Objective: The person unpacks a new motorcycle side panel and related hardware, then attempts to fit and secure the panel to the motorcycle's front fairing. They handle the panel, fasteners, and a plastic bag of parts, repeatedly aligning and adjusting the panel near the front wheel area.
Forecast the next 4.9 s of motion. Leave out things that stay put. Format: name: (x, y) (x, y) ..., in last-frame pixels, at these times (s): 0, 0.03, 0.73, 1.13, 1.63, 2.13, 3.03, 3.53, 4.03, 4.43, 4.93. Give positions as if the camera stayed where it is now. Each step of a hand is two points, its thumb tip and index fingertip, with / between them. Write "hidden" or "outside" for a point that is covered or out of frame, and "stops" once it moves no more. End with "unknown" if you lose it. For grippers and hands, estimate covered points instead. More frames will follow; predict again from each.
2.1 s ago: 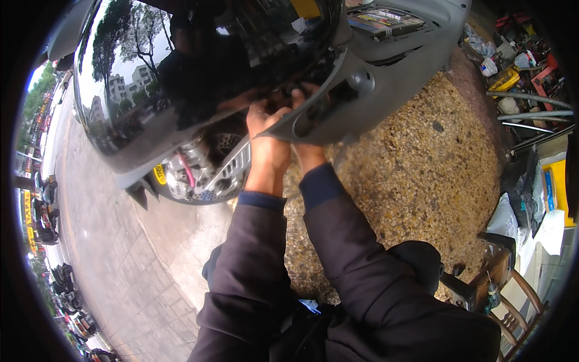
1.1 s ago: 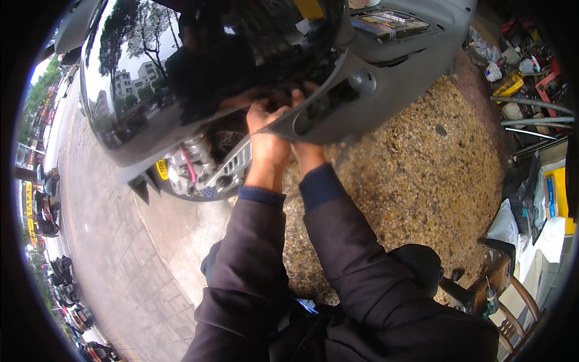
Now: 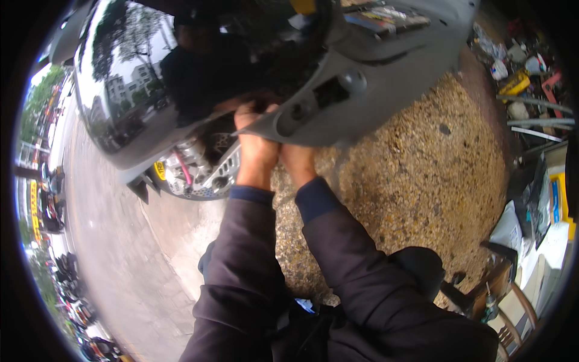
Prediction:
gray plastic side panel: (367, 98) (366, 96) (363, 90) (373, 89) (382, 94) (380, 92) (377, 90) (372, 97) stops
left hand: (275, 103)/(277, 96) (273, 102)/(276, 96) (269, 108)/(263, 93) (269, 106)/(270, 99) (278, 87)/(272, 88) (280, 87)/(276, 93) (272, 100)/(274, 90) (275, 101)/(280, 96) (275, 104)/(279, 97) (275, 103)/(277, 99) (279, 108)/(280, 105)
right hand: (274, 123)/(278, 114) (275, 125)/(278, 117) (302, 142)/(305, 143) (291, 106)/(306, 118) (314, 125)/(315, 112) (317, 127)/(314, 117) (297, 150)/(304, 129) (295, 103)/(301, 98) (283, 92)/(300, 90) (284, 98)/(302, 90) (295, 103)/(295, 93)

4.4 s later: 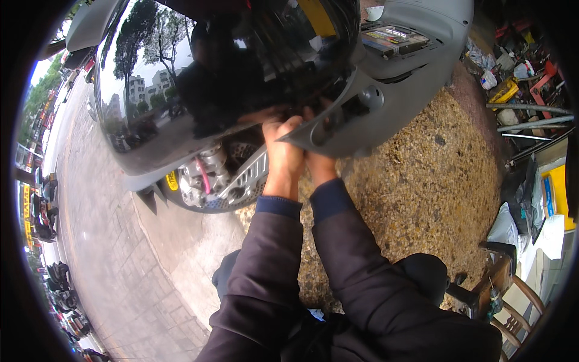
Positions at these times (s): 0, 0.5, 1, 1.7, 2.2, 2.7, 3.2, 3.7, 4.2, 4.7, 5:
gray plastic side panel: (384, 111) (383, 111) (382, 112) (380, 112) (377, 111) (377, 110) (374, 110) (345, 115) (349, 108) (362, 110) (379, 111)
left hand: (297, 116)/(298, 112) (300, 120)/(301, 118) (291, 120)/(295, 112) (284, 116)/(291, 110) (284, 115)/(288, 105) (279, 120)/(280, 109) (294, 111)/(283, 110) (273, 119)/(265, 107) (255, 113)/(263, 101) (276, 130)/(283, 113) (293, 144)/(298, 127)
right hand: (301, 112)/(318, 104) (311, 117)/(310, 107) (311, 109)/(312, 104) (302, 118)/(306, 106) (313, 118)/(307, 108) (305, 120)/(299, 110) (290, 124)/(292, 111) (291, 140)/(290, 141) (314, 149)/(306, 147) (350, 140)/(330, 151) (420, 100)/(415, 107)

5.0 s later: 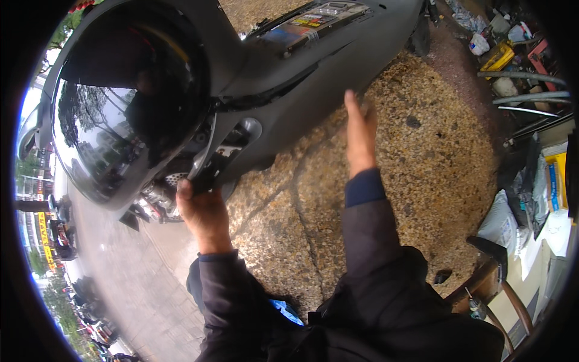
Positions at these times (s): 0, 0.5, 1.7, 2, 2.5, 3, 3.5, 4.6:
gray plastic side panel: (280, 122) (298, 132) (290, 130) (278, 117) (292, 141) (303, 142) (289, 137) (289, 133)
left hand: (183, 185)/(190, 165) (197, 204)/(206, 196) (214, 206)/(217, 210) (189, 172)/(195, 173) (217, 195)/(222, 197) (211, 164)/(226, 154) (197, 151)/(212, 141) (199, 142)/(195, 135)
right hand: (341, 94)/(354, 96) (322, 66)/(367, 61) (333, 67)/(346, 49) (334, 67)/(355, 57) (341, 78)/(362, 65) (334, 71)/(351, 56) (334, 68)/(339, 51) (345, 177)/(346, 175)

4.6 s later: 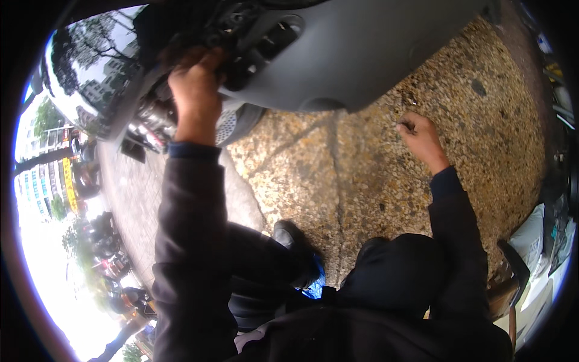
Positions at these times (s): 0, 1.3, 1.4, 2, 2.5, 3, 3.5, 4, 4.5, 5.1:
small black fastener: (407, 127) (239, 37) (238, 36) (255, 30) (256, 24) (256, 25) (253, 28) (257, 24) (234, 31) hidden
left hand: (214, 53)/(211, 47) (220, 51)/(226, 33) (220, 51)/(226, 32) (215, 58)/(210, 40) (216, 58)/(214, 45) (214, 54)/(214, 43) (215, 55)/(215, 29) (216, 55)/(214, 43) (208, 54)/(207, 46) (215, 57)/(208, 48)
right hand: (397, 126)/(399, 124) (231, 42)/(240, 33) (231, 42)/(239, 34) (240, 33)/(242, 30) (244, 31)/(245, 28) (250, 29)/(249, 23) (249, 33)/(245, 26) (246, 33)/(246, 24) (234, 38)/(233, 29) (249, 36)/(237, 23)

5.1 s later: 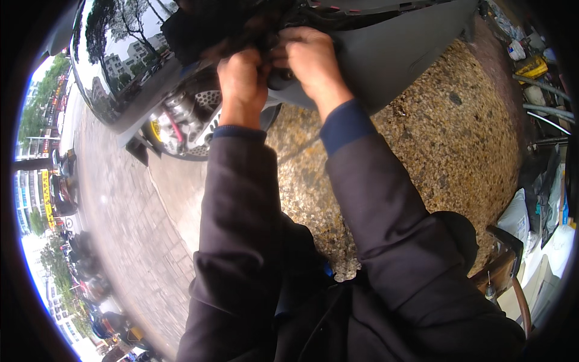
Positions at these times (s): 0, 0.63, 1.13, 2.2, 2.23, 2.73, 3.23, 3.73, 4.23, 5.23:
gray plastic side panel: (375, 60) (375, 60) (381, 51) (371, 65) (371, 65) (346, 56) (328, 89) (394, 51) (373, 60) (366, 70)
left hand: (258, 58)/(254, 48) (257, 62)/(256, 48) (247, 68)/(248, 55) (272, 143)/(273, 120) (272, 144)/(274, 119) (248, 120)/(245, 103) (203, 74)/(222, 57) (224, 121)/(238, 104) (265, 134)/(268, 121) (270, 118)/(267, 106)
right hand: (289, 46)/(278, 33) (320, 39)/(309, 39) (310, 59)/(303, 61) (332, 113)/(331, 116) (335, 111)/(334, 115) (328, 114)/(328, 114) (272, 153)/(276, 151) (293, 112)/(293, 116) (296, 97)/(306, 79) (301, 86)/(297, 86)

